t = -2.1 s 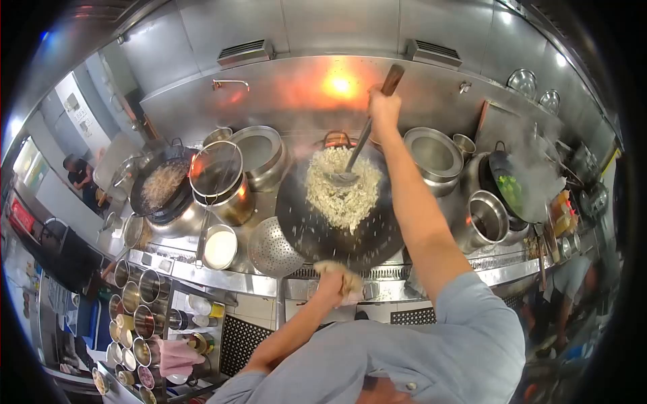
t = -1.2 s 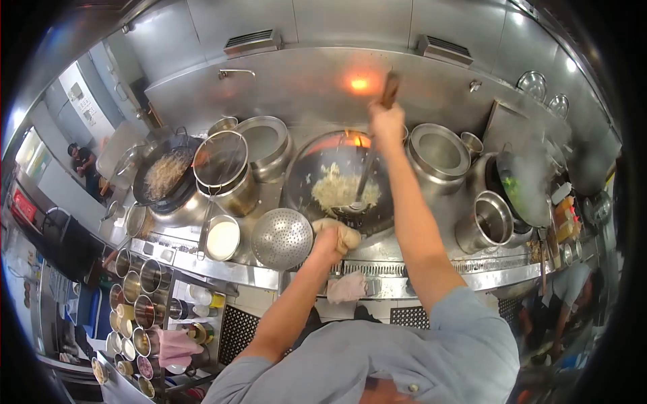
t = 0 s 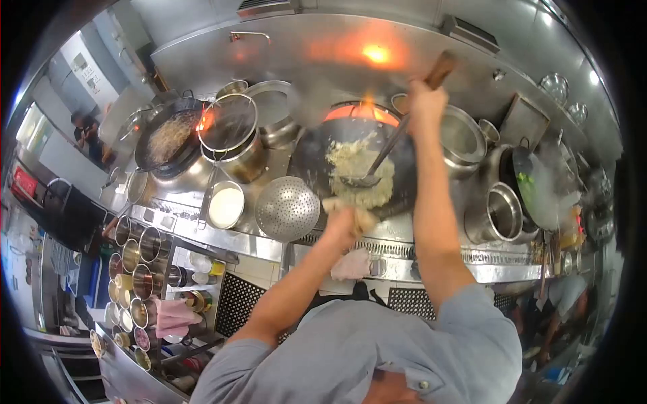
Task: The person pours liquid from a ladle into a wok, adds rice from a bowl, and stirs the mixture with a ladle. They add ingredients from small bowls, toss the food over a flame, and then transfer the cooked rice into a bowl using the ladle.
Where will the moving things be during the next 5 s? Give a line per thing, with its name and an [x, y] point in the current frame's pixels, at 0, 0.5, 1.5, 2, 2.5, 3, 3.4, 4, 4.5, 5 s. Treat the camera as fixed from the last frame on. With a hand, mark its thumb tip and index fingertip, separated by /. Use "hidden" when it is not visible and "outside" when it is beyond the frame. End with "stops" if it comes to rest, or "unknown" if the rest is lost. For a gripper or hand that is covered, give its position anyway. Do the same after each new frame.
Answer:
large black wok: [354, 172] [366, 148] [361, 148] [363, 168] [370, 152] [374, 157] [369, 162] [374, 167] stops
long metal ladle with wooden grip: [394, 138] [381, 191] [416, 184] [414, 230] [423, 209] [399, 195] [402, 192] [409, 220] [364, 233] [361, 228]
beige cloth: [352, 214] [346, 196] [316, 229] [352, 217] [349, 196] [354, 216] [350, 222] [340, 218] [323, 237] [315, 227]
fried rice: [359, 174] [364, 158] [361, 155] [368, 170] [368, 155] [373, 162] [364, 157] [372, 176] [364, 182] [366, 184]
left hand: [355, 213]/[361, 219] [347, 189]/[354, 192] [302, 216]/[323, 219] [357, 201]/[361, 206] [353, 191]/[354, 191] [360, 215]/[362, 217] [359, 218]/[356, 222] [346, 220]/[341, 209] [330, 232]/[331, 230] [322, 221]/[325, 222]
right hand: [414, 81]/[413, 83] [386, 215]/[376, 203] [414, 200]/[413, 198] [427, 254]/[421, 260] [428, 241]/[419, 244] [409, 217]/[395, 212] [414, 216]/[407, 190] [415, 220]/[406, 225] [385, 307]/[387, 308] [365, 296]/[372, 288]

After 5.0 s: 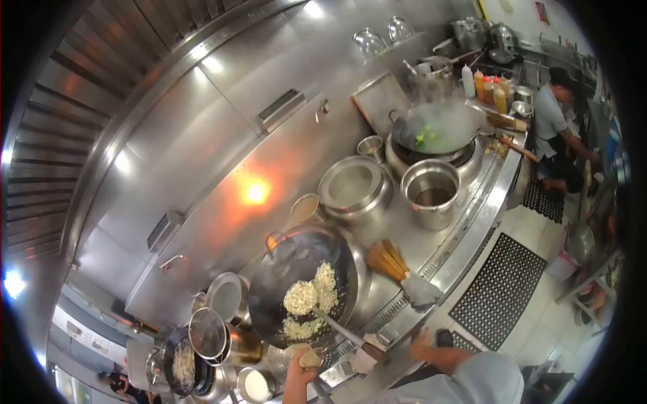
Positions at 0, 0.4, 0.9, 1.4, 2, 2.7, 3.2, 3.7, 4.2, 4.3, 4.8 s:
large black wok: [301, 290] [305, 292] [352, 332] hidden hidden outside outside hidden hidden outside outside
long metal ladle with wooden grip: [338, 327] [339, 335] outside hidden hidden outside hidden hidden hidden hidden hidden
beige cloth: [304, 356] [307, 358] [307, 389] outside outside outside outside outside outside outside outside
fried rice: [308, 300] [312, 303] [358, 365] hidden hidden outside hidden hidden hidden hidden hidden
left hand: [305, 348]/[309, 346] [307, 353]/[310, 350] [322, 395]/[321, 384] outside outside outside outside outside outside outside outside
right hand: [413, 352]/[413, 342] [367, 353]/[355, 367] outside unknown

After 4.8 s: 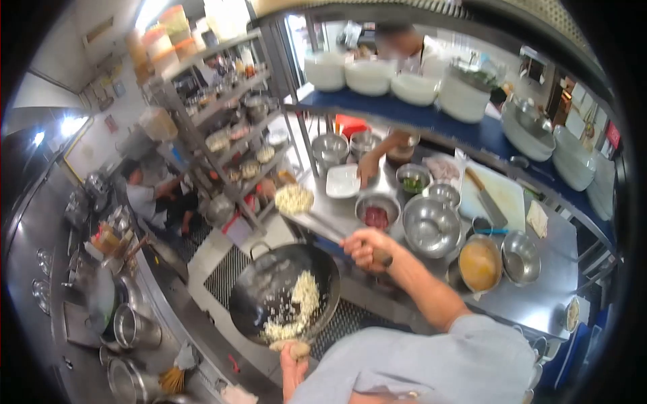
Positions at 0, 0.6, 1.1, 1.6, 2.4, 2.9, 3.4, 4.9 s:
large black wok: [284, 295] [280, 309] [268, 297] [250, 280] [269, 296] [262, 303] [295, 323] outside
long metal ladle with wooden grip: [334, 230] [365, 217] [321, 266] [280, 258] [287, 309] [306, 291] [352, 254] outside
beige cloth: [292, 347] [291, 357] [280, 334] [260, 308] [278, 344] [296, 355] [306, 355] outside
fried rice: [298, 301] [295, 315] [286, 302] [259, 289] [243, 307] [261, 284] [304, 222] hidden
left hand: [291, 343]/[293, 342] [289, 352]/[292, 350] [274, 328]/[284, 325] [267, 307]/[270, 308] [266, 330]/[269, 328] [292, 347]/[282, 344] [300, 350]/[307, 350] outside
right hand: [347, 239]/[352, 241] [383, 244]/[384, 230] [362, 293]/[357, 281] [298, 287]/[297, 282] [293, 308]/[290, 313] [312, 304]/[317, 302] [375, 273]/[363, 272] [211, 395]/[193, 391]

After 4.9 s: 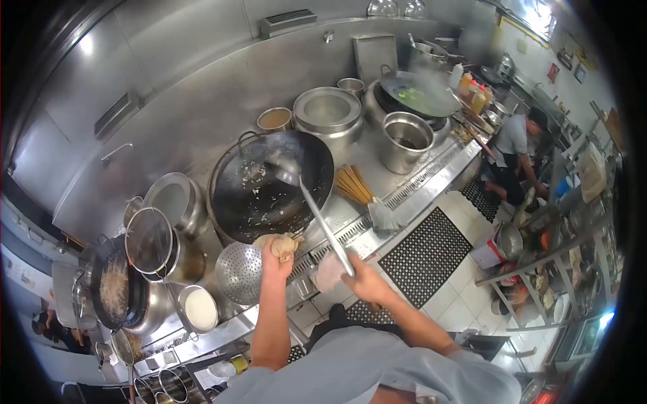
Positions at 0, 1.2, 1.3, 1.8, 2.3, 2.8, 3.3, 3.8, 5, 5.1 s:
large black wok: [273, 187] [264, 183] [264, 183] [264, 183] [264, 183] [264, 183] [264, 183] [262, 187] [266, 146] [276, 152]
long metal ladle with wooden grip: [321, 222] [362, 101] [364, 102] [352, 135] [385, 179] stops
beige cloth: [280, 245] [325, 314] [322, 318] [288, 313] [341, 340] [325, 340] [340, 344] [280, 237] [268, 182] [291, 191]
bamboo wok brush with gray-wrapped handle: [364, 198] [364, 198] [364, 198] [364, 198] [364, 198] [313, 196] [261, 194] [298, 164] [325, 192] [303, 186]
left hand: [277, 237]/[281, 235] [313, 303]/[317, 297] [310, 302]/[315, 296] [294, 322]/[287, 302] [326, 344]/[339, 326] [315, 339]/[319, 323] [331, 352]/[331, 328] [274, 223]/[274, 230] [291, 193]/[263, 185] [307, 203]/[278, 192]
right hand: [347, 272]/[351, 244] [367, 112]/[364, 111] [365, 106]/[363, 107] [369, 132]/[353, 137] [410, 203]/[407, 185] [377, 181]/[372, 176] [269, 189]/[256, 179] [316, 160]/[300, 153] [369, 210]/[356, 186] [341, 196]/[330, 175]

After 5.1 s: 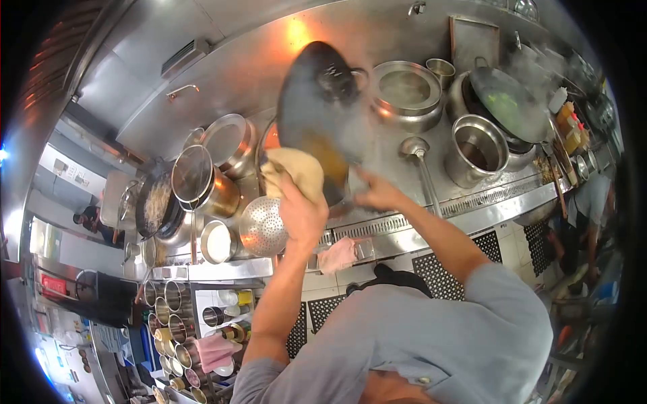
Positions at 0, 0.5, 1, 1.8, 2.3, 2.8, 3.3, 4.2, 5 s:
large black wok: [318, 121] [303, 156] [307, 146] [309, 145] stops
beige cloth: [294, 174] [281, 208] [301, 202] [302, 199] [303, 200] [301, 200] [303, 200] hidden [334, 327]
bamboo wok brush with gray-wrapped handle: [334, 165] [342, 66] [326, 157] [302, 181] [303, 181] [320, 172] [351, 155] [305, 180] [408, 206]
left hand: [309, 189]/[279, 172] [296, 207]/[276, 207] [303, 192]/[298, 195] [305, 195]/[293, 194] [304, 197]/[292, 197] [306, 198]/[292, 195] [306, 194]/[300, 191] [357, 354]/[357, 351] [340, 334]/[339, 330]
right hand: [363, 189]/[363, 163] [365, 92]/[360, 67] [349, 152]/[336, 141] [330, 180]/[321, 170] [338, 181]/[325, 166] [353, 160]/[347, 156] [376, 148]/[365, 138] [342, 176]/[330, 165] [424, 231]/[436, 210]

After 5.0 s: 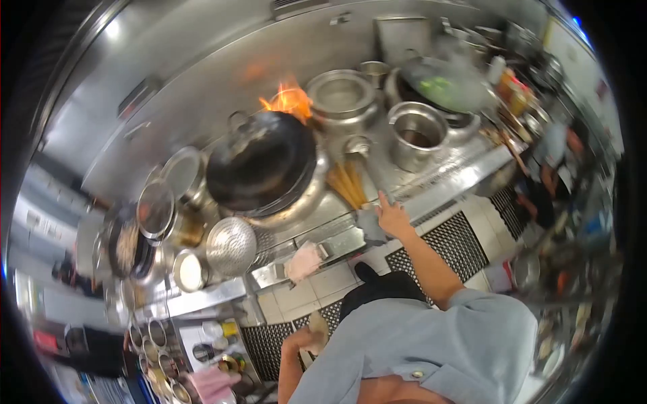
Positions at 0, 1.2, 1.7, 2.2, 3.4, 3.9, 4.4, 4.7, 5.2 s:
long metal ladle with wooden grip: [376, 187] [456, 139] [402, 113] [325, 168] [493, 99] [510, 106] [490, 105] [428, 119] [309, 163]
beige cloth: [316, 331] [363, 331] [236, 319] [273, 297] [467, 90] [478, 103] [440, 97] [376, 129] [271, 218]
perforated metal skimmer: [231, 246] [231, 246] [231, 246] [227, 254] [443, 86] [459, 94] [425, 73] [360, 77] [237, 162]
green broccoli pieces: [436, 87] [436, 87] [436, 87] [436, 87] [436, 87] [446, 101] [421, 79] [359, 75] [246, 165]
left hand: [324, 335]/[323, 333] [363, 326]/[362, 323] [229, 314]/[239, 312] [272, 297]/[270, 290] [469, 86]/[468, 92] [476, 97]/[482, 102] [438, 91]/[445, 95] [374, 126]/[379, 124] [278, 223]/[265, 215]
right hand: [379, 217]/[386, 195] [473, 143]/[471, 147] [435, 134]/[423, 131] [356, 193]/[347, 181] [508, 113]/[504, 110] [522, 120]/[517, 113] [505, 132]/[498, 123] [449, 132]/[435, 129] [335, 181]/[324, 179]

